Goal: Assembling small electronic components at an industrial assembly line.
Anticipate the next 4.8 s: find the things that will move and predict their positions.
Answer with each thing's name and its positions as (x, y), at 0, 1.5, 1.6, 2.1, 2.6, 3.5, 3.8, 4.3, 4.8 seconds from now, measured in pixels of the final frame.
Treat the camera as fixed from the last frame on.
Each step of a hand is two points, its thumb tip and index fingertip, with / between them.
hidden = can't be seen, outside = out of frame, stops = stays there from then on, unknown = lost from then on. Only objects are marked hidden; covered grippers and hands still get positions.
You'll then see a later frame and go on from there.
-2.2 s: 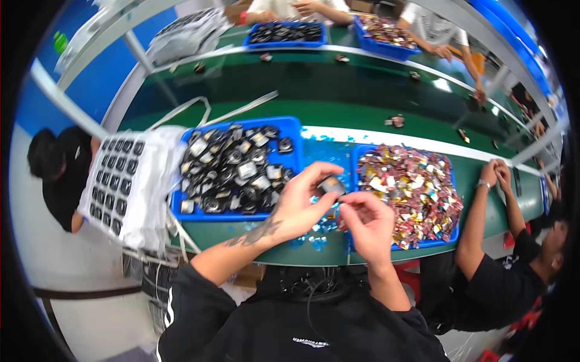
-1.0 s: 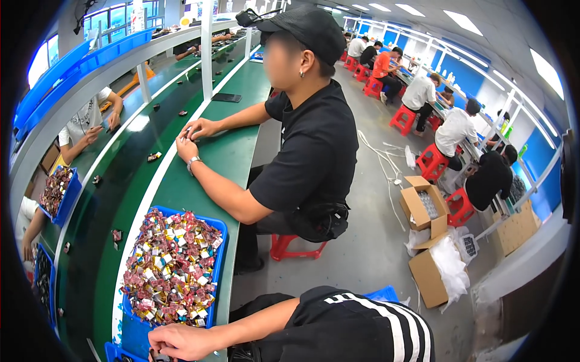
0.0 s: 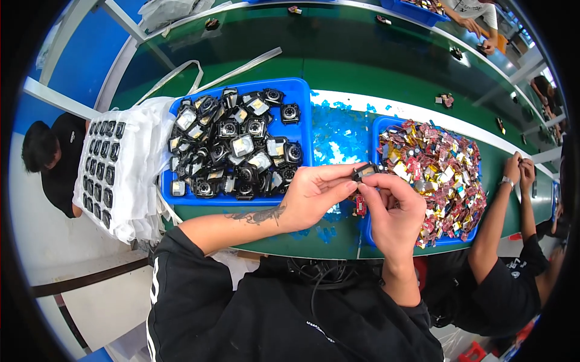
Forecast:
black square watch housing: (364, 172) (385, 163) (364, 150) (351, 152) (365, 168) (353, 165) (343, 131) (363, 80) (363, 80)
red circuit board with battery: (360, 199) hidden (368, 170) (355, 176) (373, 183) (345, 171) (336, 139) (360, 78) (360, 78)
left hand: (351, 186)/(361, 165) (336, 188)/(345, 172) (341, 175)/(349, 157) (343, 188)/(362, 174) (341, 194)/(348, 183) (345, 183)/(348, 145) (330, 136)/(331, 105) (297, 123)/(297, 108) (313, 120)/(326, 124)
right hand: (363, 187)/(368, 181) (350, 187)/(360, 161) (370, 184)/(384, 154) (368, 193)/(374, 183) (367, 194)/(371, 193) (352, 182)/(373, 151) (364, 144)/(371, 109) (384, 71)/(390, 60) (423, 115)/(425, 112)

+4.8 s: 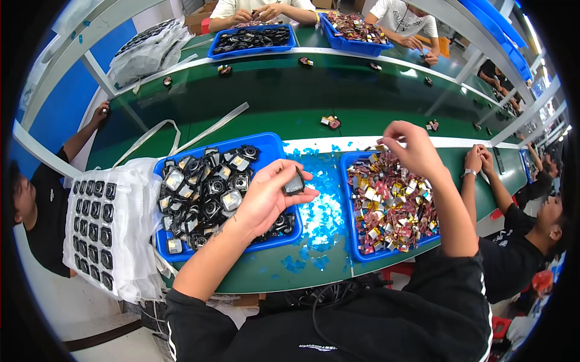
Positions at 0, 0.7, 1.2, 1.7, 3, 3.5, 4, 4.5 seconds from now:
black square watch housing: (293, 183) (310, 188) (311, 180) (308, 187) (330, 184) (333, 189) (329, 186) (326, 199)
red circuit board with battery: (382, 143) (334, 205) (334, 195) (334, 194) (324, 204) (324, 212) (335, 209) (333, 208)
left hand: (292, 164)/(303, 165) (335, 218)/(330, 212) (332, 203)/(331, 197) (328, 200)/(327, 198) (321, 197)/(330, 177) (320, 200)/(334, 182) (325, 211)/(341, 196) (331, 214)/(335, 202)
right hand: (384, 141)/(385, 138) (339, 206)/(335, 197) (339, 194)/(338, 188) (351, 202)/(350, 191) (331, 197)/(332, 191) (337, 195)/(351, 193) (345, 207)/(346, 200) (347, 203)/(345, 206)

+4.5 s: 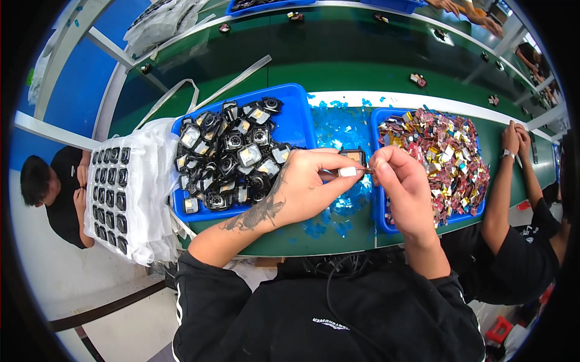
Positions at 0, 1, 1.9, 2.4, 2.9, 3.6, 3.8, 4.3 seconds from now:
black square watch housing: (352, 159) (357, 157) (349, 70) (362, 70) (388, 71) stops
red circuit board with battery: (360, 170) (362, 159) (345, 68) (359, 67) (386, 67) stops
black square watch housing: hidden hidden hidden hidden (280, 107) (326, 134) (326, 135) (349, 154)
red circuit board with battery: hidden hidden hidden hidden hidden hidden (451, 121) (373, 173)
left hand: (356, 177)/(362, 164) (357, 172)/(363, 141) (291, 246)/(278, 250) (145, 333)/(128, 333) (242, 89)/(244, 76) (324, 125)/(332, 118) (330, 133)/(336, 119) (365, 182)/(366, 178)
right hand: (375, 166)/(373, 168) (366, 163)/(381, 147) (357, 72)/(357, 56) (305, 87)/(295, 74) (299, 121)/(299, 114) (443, 126)/(446, 119) (452, 125)/(455, 121) (378, 178)/(371, 155)

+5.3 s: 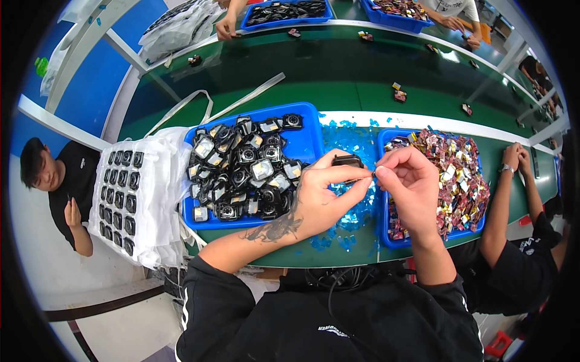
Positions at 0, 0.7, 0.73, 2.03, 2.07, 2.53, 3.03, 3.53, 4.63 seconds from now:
black square watch housing: (347, 165) (342, 163) (343, 162) (364, 160) (364, 161) (364, 161) (369, 171) (357, 154) (361, 170)
red circuit board with battery: (373, 176) (368, 171) (368, 170) (360, 180) (360, 180) (359, 183) (360, 190) (366, 174) (370, 186)
left hand: (363, 185)/(368, 175) (361, 179)/(363, 171) (361, 179)/(364, 170) (357, 177)/(361, 146) (357, 177)/(361, 146) (356, 181)/(362, 152) (356, 181)/(366, 154) (345, 162)/(349, 134) (363, 187)/(370, 174)
right hand: (378, 171)/(385, 166) (373, 168)/(377, 163) (374, 168)/(379, 164) (371, 174)/(370, 164) (370, 174)/(370, 164) (370, 174)/(370, 168) (371, 176)/(388, 174) (377, 183)/(381, 164) (376, 186)/(387, 166)

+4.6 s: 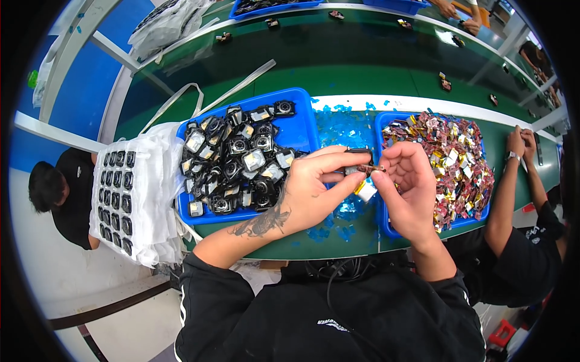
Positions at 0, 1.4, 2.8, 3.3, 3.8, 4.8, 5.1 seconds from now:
black square watch housing: (357, 157) (346, 97) (396, 76) stops
red circuit board with battery: (367, 174) (351, 108) (393, 73) stops
black square watch housing: hidden hidden (325, 133) (337, 154) (293, 109) (336, 142) (336, 143)
red circuit board with battery: hidden hidden hidden (455, 149) (335, 147) (360, 156) (359, 154)
left hand: (359, 176)/(367, 162) (320, 125)/(320, 90) (329, 132)/(331, 122) (342, 152)/(350, 139) (292, 106)/(291, 77) (355, 168)/(356, 156) (353, 167)/(355, 156)
right hand: (374, 174)/(386, 152) (362, 104)/(363, 72) (436, 131)/(439, 126) (460, 149)/(464, 144) (358, 145)/(356, 137) (368, 152)/(366, 143) (363, 150)/(369, 144)

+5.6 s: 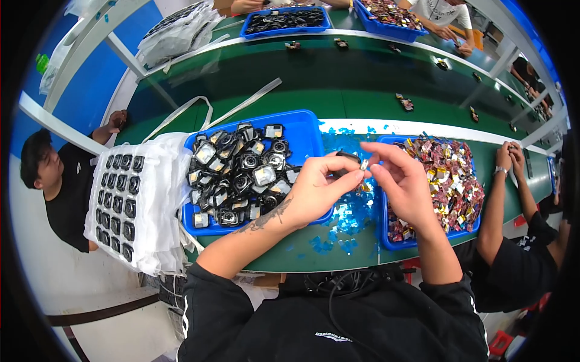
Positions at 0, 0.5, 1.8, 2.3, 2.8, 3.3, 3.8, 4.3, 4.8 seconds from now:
black square watch housing: (347, 162) (346, 150) (368, 166) (358, 154) (360, 168) (362, 174) (364, 172) (357, 157) (356, 102)
red circuit board with battery: (364, 176) (365, 189) (362, 189) (361, 180) (373, 188) (372, 177) (370, 177) (362, 156) (351, 99)
left hand: (362, 173)/(365, 174) (346, 165)/(347, 129) (359, 184)/(366, 155) (352, 173)/(364, 152) (354, 189)/(361, 177) (362, 188)/(366, 162) (361, 189)/(363, 155) (351, 169)/(355, 143) (275, 143)/(278, 133)
right hand: (375, 171)/(370, 151) (378, 175)/(379, 166) (368, 174)/(381, 172) (372, 187)/(375, 174) (380, 178)/(380, 183) (374, 184)/(387, 164) (370, 184)/(384, 157) (361, 165)/(365, 135) (358, 105)/(364, 90)

